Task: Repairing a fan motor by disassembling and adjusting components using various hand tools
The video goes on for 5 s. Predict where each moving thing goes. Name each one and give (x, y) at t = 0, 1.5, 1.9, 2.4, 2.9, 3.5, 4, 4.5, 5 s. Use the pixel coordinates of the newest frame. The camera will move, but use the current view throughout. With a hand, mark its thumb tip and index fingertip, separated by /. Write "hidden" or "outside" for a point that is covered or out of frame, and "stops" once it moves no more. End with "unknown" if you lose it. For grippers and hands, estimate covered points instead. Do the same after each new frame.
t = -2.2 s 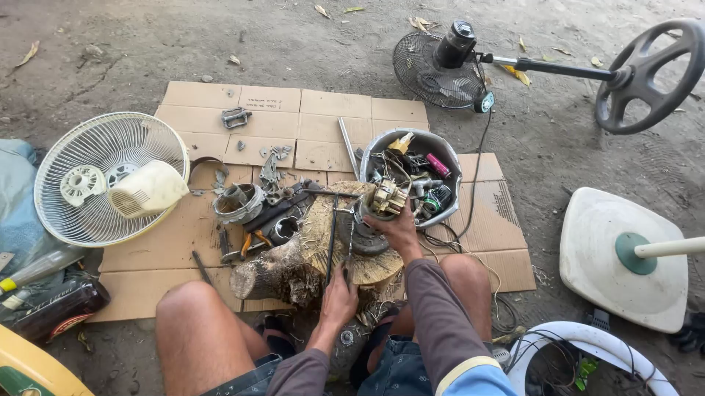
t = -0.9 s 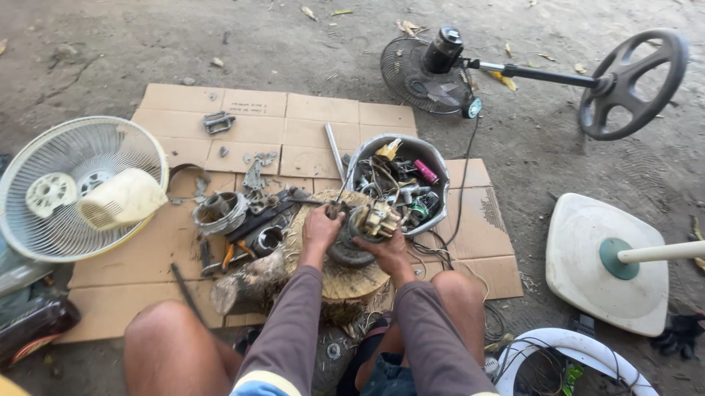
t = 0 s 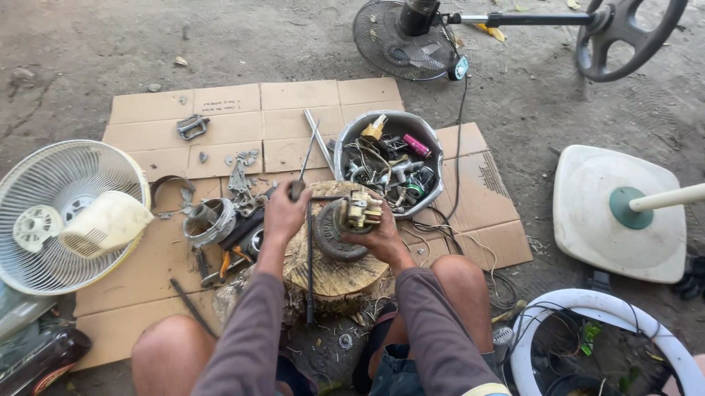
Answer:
cream plastic motor switch assembly: (363, 210) (368, 200) (368, 203) (355, 208) (372, 205) (362, 210) (352, 214) (347, 212) (344, 212)
black T-handle socket wrench: (310, 247) (310, 247) (286, 236) (306, 230) (360, 268) (357, 269) (348, 276) (343, 280) (353, 287)
black-handled screwdriver: (303, 167) (332, 267) stops
left hand: (313, 194)/(305, 191) (308, 275)/(303, 262) (294, 265)/(291, 255) (295, 283)/(302, 277) (317, 336)/(323, 295) (314, 330)/(319, 290) (299, 340)/(310, 300) (297, 342)/(305, 307) (301, 349)/(314, 311)
right hand: (343, 239)/(364, 193) (343, 229)/(362, 202) (345, 233)/(359, 200) (341, 240)/(358, 193) (345, 228)/(365, 202) (340, 233)/(361, 207) (334, 239)/(356, 203) stops

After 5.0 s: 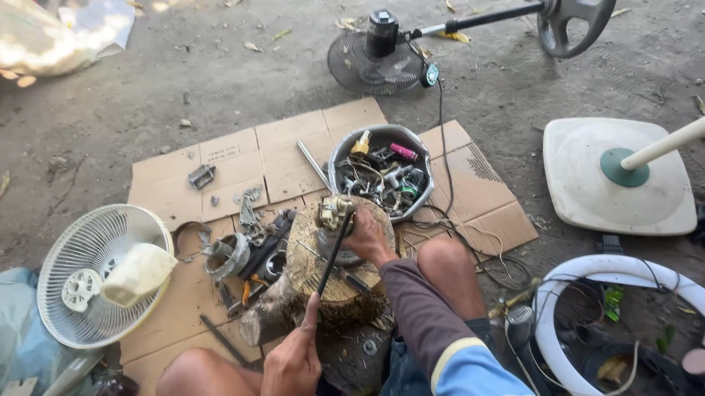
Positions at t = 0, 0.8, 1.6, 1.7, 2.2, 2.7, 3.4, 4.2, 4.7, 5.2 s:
cream plastic motor switch assembly: (335, 212) (339, 208) (342, 206) (341, 204) (336, 204) (331, 207) (336, 202) (345, 202) (340, 202) (340, 207)
black T-handle socket wrench: (332, 261) (318, 258) (328, 265) (323, 259) (323, 260) (323, 267) (316, 260) (320, 258) (317, 257) (313, 257)

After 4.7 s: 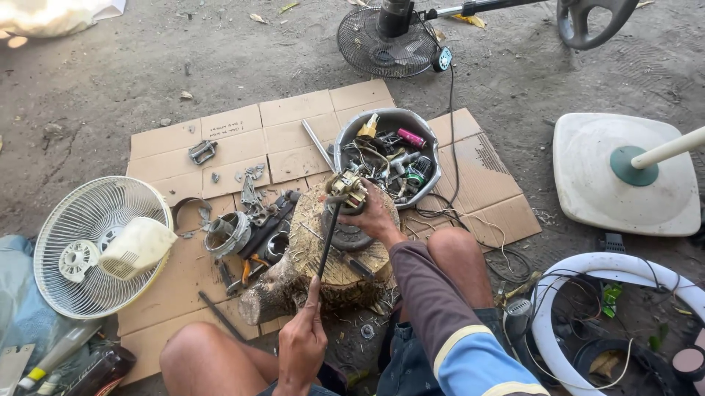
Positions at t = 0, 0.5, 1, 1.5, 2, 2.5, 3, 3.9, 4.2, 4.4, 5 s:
grey metal fan motor: (348, 200) (349, 203) (348, 194) (355, 196) (354, 204) (353, 202) (363, 190) (353, 202) stops
cream plastic motor switch assembly: (349, 189) (349, 194) (342, 182) (357, 185) (358, 197) (350, 198) (334, 224) (324, 174) (335, 183) (390, 166) (390, 166)
black T-handle socket wrench: (327, 243) (324, 242) (311, 238) (286, 241) (305, 181) (312, 164) (296, 193) (279, 158) (310, 120) (304, 158) (314, 232)
left hand: (315, 313)/(313, 278) (314, 313)/(311, 280) (308, 305)/(299, 275) (290, 298)/(272, 270) (355, 225)/(334, 218) (355, 211)/(338, 208) (343, 232)/(326, 235) (337, 183)/(317, 191) (323, 155)/(333, 168) (308, 210)/(325, 224) (306, 302)/(302, 263)
right hand: (339, 224)/(358, 175) (339, 223)/(354, 176) (341, 216)/(358, 176) (345, 214)/(365, 176) (339, 225)/(357, 182) (356, 215)/(364, 183) (340, 215)/(367, 187) (336, 228)/(360, 183) (337, 226)/(362, 183) (337, 225)/(361, 183) (344, 226)/(360, 184)

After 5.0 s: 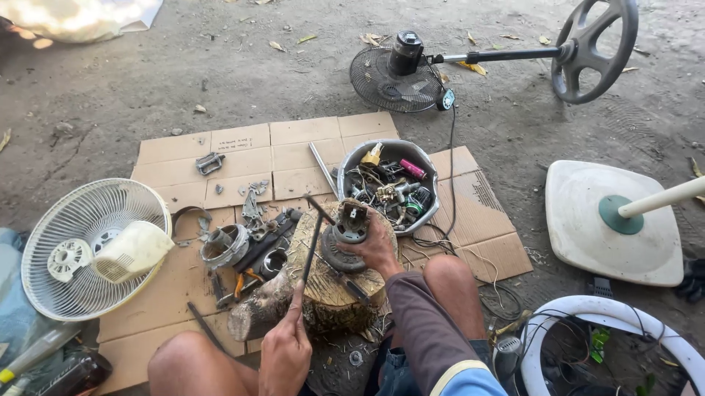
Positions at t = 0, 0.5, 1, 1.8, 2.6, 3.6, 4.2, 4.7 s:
black T-handle socket wrench: (311, 252) (319, 251) (317, 259) (321, 264) (331, 261) (336, 259) (330, 261) (325, 264)
left hand: (297, 323)/(296, 283) (301, 320)/(302, 278) (299, 332)/(300, 290) (311, 329)/(308, 293) (314, 333)/(316, 295) (319, 335)/(318, 290) (320, 327)/(314, 291) (314, 330)/(312, 296)

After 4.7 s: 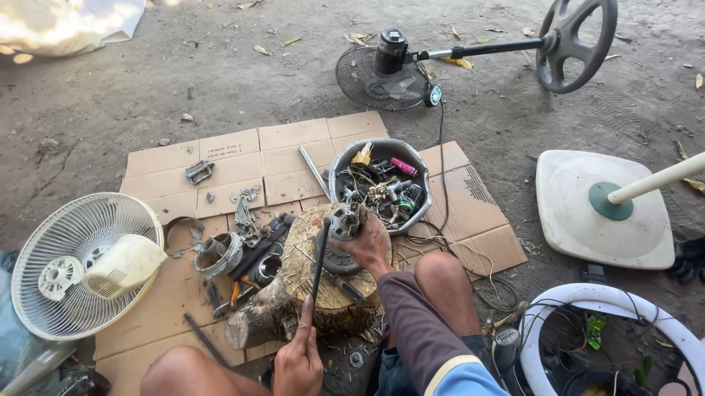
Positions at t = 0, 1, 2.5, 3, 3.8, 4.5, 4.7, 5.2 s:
black T-handle socket wrench: (318, 266) (326, 268) (317, 272) (326, 273) (329, 281) (320, 262) (298, 259) (315, 256)
left hand: (310, 333)/(307, 299) (319, 334)/(315, 297) (318, 344)/(305, 309) (324, 339)/(316, 301) (327, 346)/(317, 310) (320, 315)/(314, 281) (311, 326)/(297, 293) (321, 311)/(311, 280)
right hand: (328, 244)/(356, 206) (327, 245)/(346, 216) (327, 247)/(350, 209) (328, 247)/(351, 212) (329, 250)/(349, 210) (334, 261)/(346, 212) (336, 259)/(346, 212) (335, 258)/(352, 207)

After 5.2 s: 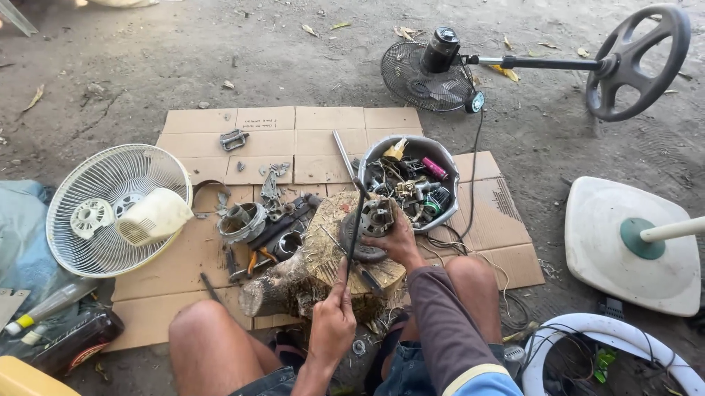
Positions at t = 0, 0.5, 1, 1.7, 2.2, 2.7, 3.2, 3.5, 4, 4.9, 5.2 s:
black T-handle socket wrench: (354, 236) (362, 236) (347, 226) (309, 237) (311, 241) (330, 248) stops
black-handled screwdriver: (355, 263) (355, 263) (355, 263) (355, 263) (355, 263) (352, 264) (331, 262) (317, 270) (337, 254) (374, 226) (375, 225)
left hand: (347, 292)/(342, 259) (349, 293)/(348, 259) (342, 291)/(334, 255) (313, 275)/(307, 251) (317, 278)/(310, 255) (355, 273)/(360, 263) (349, 288)/(343, 281) (313, 288)/(316, 283) (328, 283)/(326, 257) (370, 233)/(365, 230) (369, 230)/(366, 229)
right hand: (362, 244)/(386, 197) (370, 241)/(398, 195) (365, 238)/(380, 198) (355, 239)/(387, 197) (355, 242)/(379, 201) (353, 243)/(380, 201) (356, 236)/(385, 200) (355, 244)/(378, 208) (361, 238)/(385, 206) (358, 232)/(379, 201) (359, 230)/(379, 200)

